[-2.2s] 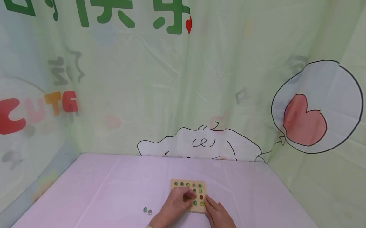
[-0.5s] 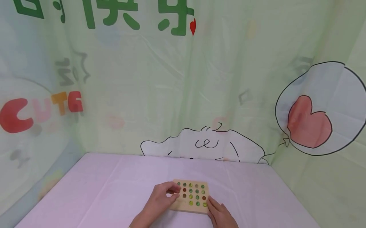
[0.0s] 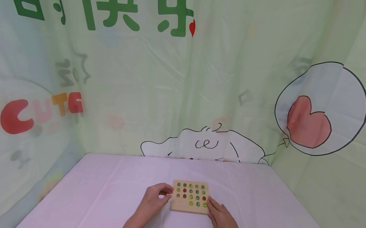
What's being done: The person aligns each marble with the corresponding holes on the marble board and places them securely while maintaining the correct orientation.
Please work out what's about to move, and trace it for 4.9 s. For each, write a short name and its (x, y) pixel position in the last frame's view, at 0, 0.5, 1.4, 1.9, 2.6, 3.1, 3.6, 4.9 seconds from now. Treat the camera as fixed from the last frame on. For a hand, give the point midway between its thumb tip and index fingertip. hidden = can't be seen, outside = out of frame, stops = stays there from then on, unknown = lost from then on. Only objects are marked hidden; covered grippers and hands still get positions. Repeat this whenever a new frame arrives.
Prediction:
clear greyish glass marble: (153, 212) (153, 212) (153, 212) hidden hidden (159, 206) (164, 201) (178, 200)
left hand: (181, 192) (172, 192) (168, 205) (168, 210) (167, 208) (169, 205) (174, 199) (188, 199)

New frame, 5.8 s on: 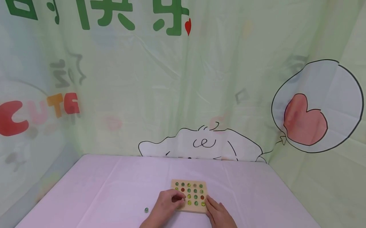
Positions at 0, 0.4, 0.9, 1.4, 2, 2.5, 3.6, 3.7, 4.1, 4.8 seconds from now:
left hand: (194, 200) (194, 199) (193, 200) (193, 200) (184, 196) (171, 193) (157, 203) (157, 204) (157, 209) (158, 208)

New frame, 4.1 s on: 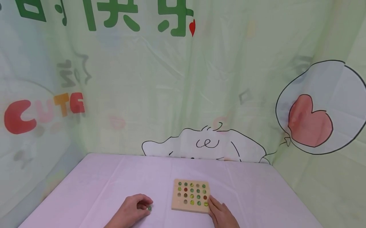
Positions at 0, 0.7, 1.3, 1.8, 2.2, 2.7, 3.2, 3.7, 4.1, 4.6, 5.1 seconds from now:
green glass marble: (150, 208) (151, 207) (158, 200) (167, 195) (174, 195) (179, 198) (179, 199) stops
left hand: (160, 208) (162, 207) (167, 200) (176, 196) (184, 196) (189, 196) (189, 198) stops

